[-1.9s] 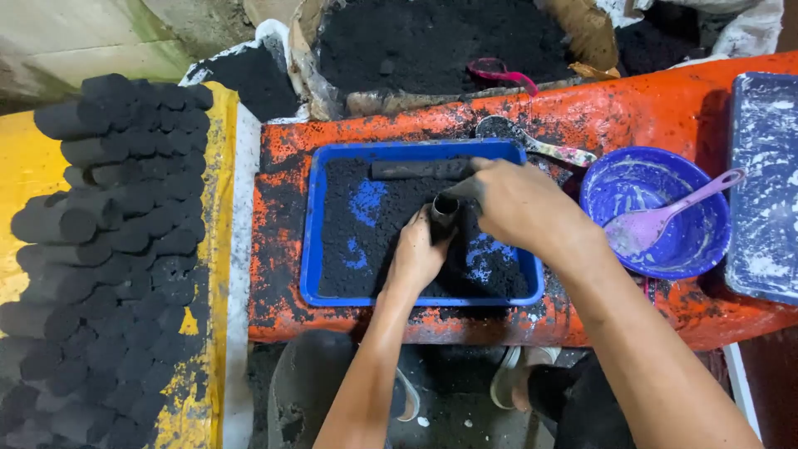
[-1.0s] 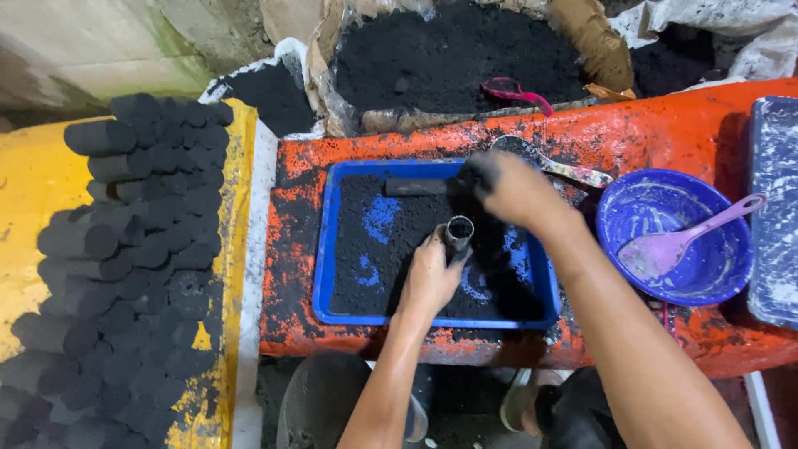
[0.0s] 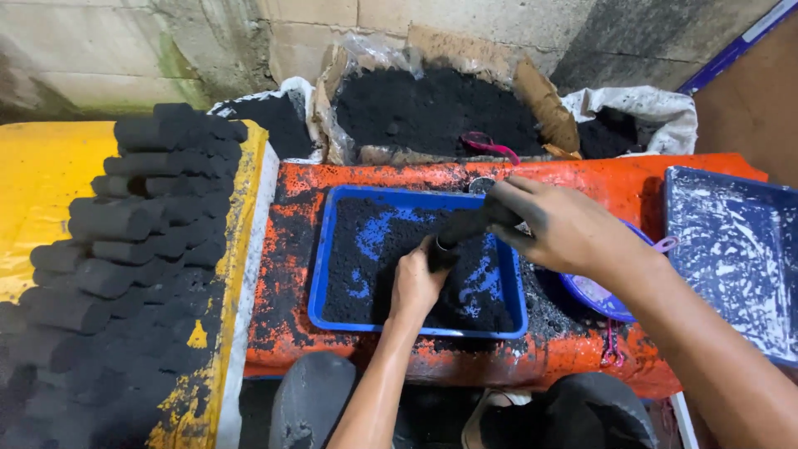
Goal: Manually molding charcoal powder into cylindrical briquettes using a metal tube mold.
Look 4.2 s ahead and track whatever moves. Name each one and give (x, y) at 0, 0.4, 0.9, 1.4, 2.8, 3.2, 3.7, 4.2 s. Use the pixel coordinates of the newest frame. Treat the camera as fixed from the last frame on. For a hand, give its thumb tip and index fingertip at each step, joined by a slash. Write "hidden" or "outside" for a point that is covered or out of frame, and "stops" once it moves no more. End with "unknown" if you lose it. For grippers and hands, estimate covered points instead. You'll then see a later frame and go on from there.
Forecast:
black plunger rod: (480, 221) (462, 224) (459, 233) (441, 229) (448, 242) stops
left hand: (448, 262)/(437, 243) (446, 266)/(442, 249) (451, 273)/(443, 249) (442, 270)/(435, 244) (446, 267)/(442, 252) (445, 271)/(444, 251) stops
right hand: (493, 231)/(496, 210) (469, 211)/(494, 207) (476, 241)/(490, 235) (448, 230)/(457, 221) (439, 230)/(439, 217) (449, 238)/(452, 231) stops

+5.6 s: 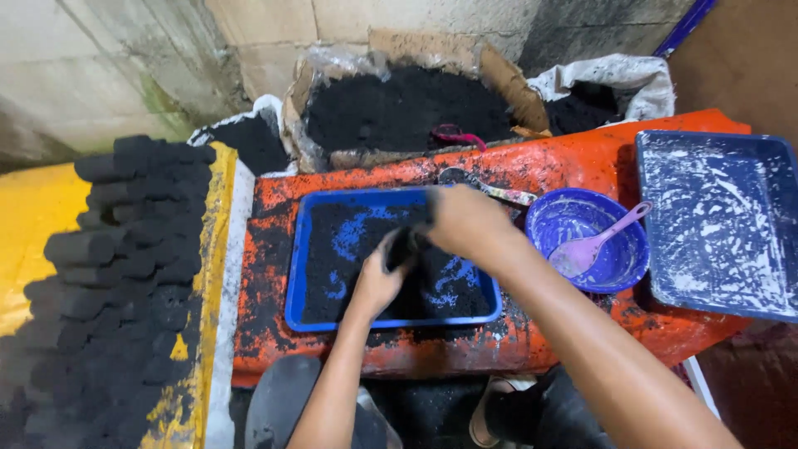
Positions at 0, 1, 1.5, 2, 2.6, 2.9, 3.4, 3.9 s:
metal tube mold: (400, 251) (399, 268) (401, 273) (405, 281) (411, 282) (411, 284) (398, 306) (406, 313)
black plunger rod: (421, 228) (426, 325) (427, 324) (426, 327) (433, 330) (436, 330) (373, 364) (366, 359)
cylindrical charcoal briquette: hidden hidden hidden (388, 246) (394, 238) (392, 237) (421, 251) (444, 266)
left hand: (414, 260)/(402, 230) (377, 233)/(398, 242) (403, 234)/(400, 248) (412, 250)/(407, 261) (422, 253)/(419, 263) (423, 256)/(421, 266) (435, 288)/(423, 289) (446, 300)/(434, 306)
right hand: (422, 218)/(430, 216) (423, 344)/(442, 318) (418, 342)/(426, 354) (418, 336)/(425, 356) (422, 329)/(428, 346) (427, 329)/(432, 348) (442, 248)/(436, 237) (429, 278)/(429, 273)

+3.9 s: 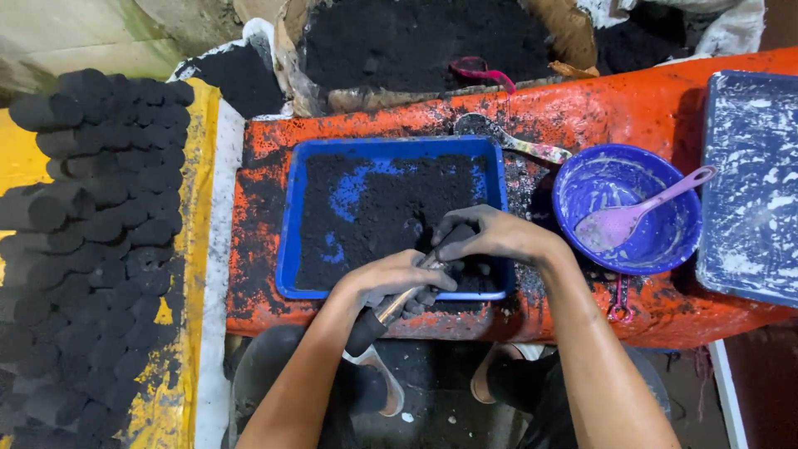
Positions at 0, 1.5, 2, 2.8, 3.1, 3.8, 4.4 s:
metal tube mold: (408, 291) (368, 224) (369, 220) (379, 183) stops
black plunger rod: (364, 333) (365, 286) (377, 280) (410, 252) stops
cylindrical charcoal briquette: (455, 239) (472, 211) (476, 211) (438, 189) (394, 203) (418, 196) (414, 206)
left hand: (455, 278)/(442, 281) (381, 186)/(370, 187) (375, 178)/(369, 185) (440, 187)/(424, 164) (387, 162)/(394, 175) (387, 163)/(402, 183) (406, 164)/(418, 180)
right hand: (437, 254)/(438, 245) (464, 220)/(465, 205) (465, 221)/(468, 203) (424, 209)/(427, 164) (440, 231)/(443, 194) (408, 211)/(414, 171) (405, 222)/(408, 182)

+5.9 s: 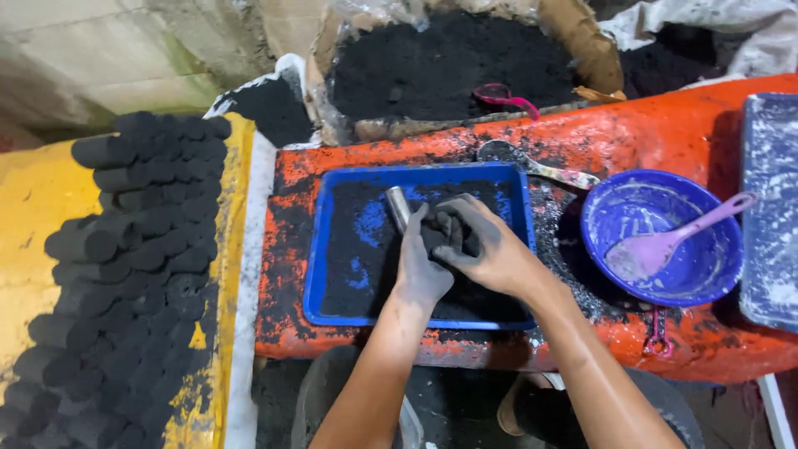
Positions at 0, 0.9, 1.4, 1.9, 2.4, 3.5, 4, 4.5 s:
cylindrical charcoal briquette: (438, 237) (421, 227) (443, 256) (467, 233) (391, 283) outside outside hidden
left hand: (440, 199)/(449, 216) (410, 198)/(423, 211) (460, 224)/(441, 221) (467, 254)/(443, 211) (396, 306)/(394, 261) outside (23, 448)/outside unknown
right hand: (431, 252)/(433, 215) (459, 218)/(461, 199) (445, 283)/(441, 221) (465, 247)/(476, 201) (485, 241)/(471, 218) (459, 258)/(451, 235) (466, 242)/(462, 223) (468, 240)/(474, 221)

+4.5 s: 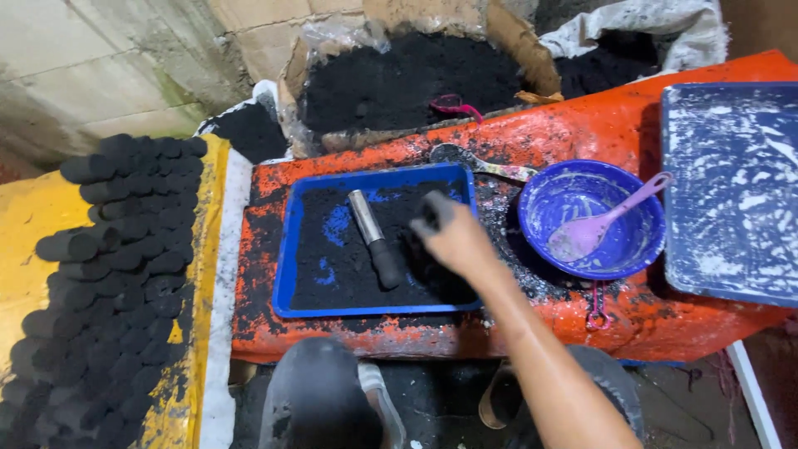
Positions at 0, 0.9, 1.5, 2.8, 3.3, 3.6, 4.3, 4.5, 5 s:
metal tube mold: (365, 217) (364, 221) (348, 214) (397, 215) (321, 216) (308, 210) (313, 208) stops
black plunger rod: (385, 263) (399, 237) (404, 233) hidden (367, 203) stops
right hand: (411, 227)/(419, 211) (393, 252)/(406, 223) (435, 238)/(453, 258) (373, 223)/(385, 202) (374, 278)/(380, 224) (392, 265)/(386, 243) (382, 232)/(393, 239) (378, 230)/(395, 244) (376, 261)/(369, 234)

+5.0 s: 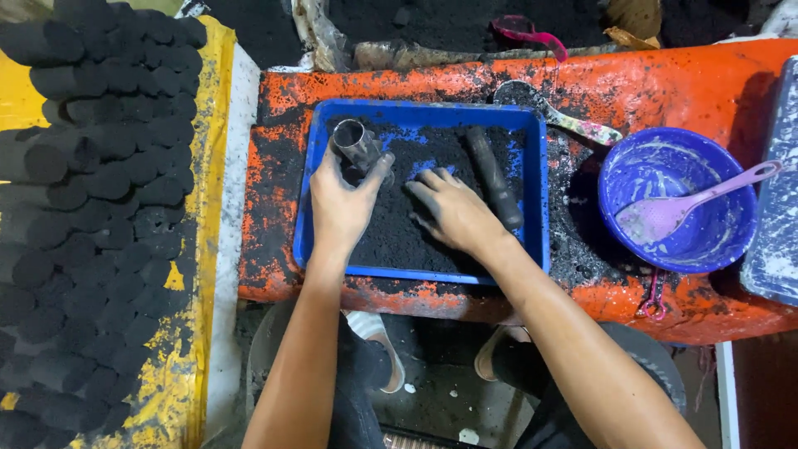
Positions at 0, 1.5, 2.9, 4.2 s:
metal tube mold: (358, 146) (365, 140) (379, 142) (390, 144)
left hand: (387, 158)/(363, 136) (394, 154)/(371, 131) (408, 154)/(388, 134) (417, 157)/(395, 145)
right hand: (416, 219)/(410, 185) (440, 200)/(434, 184) (436, 186)/(450, 196) (404, 254)/(410, 180)

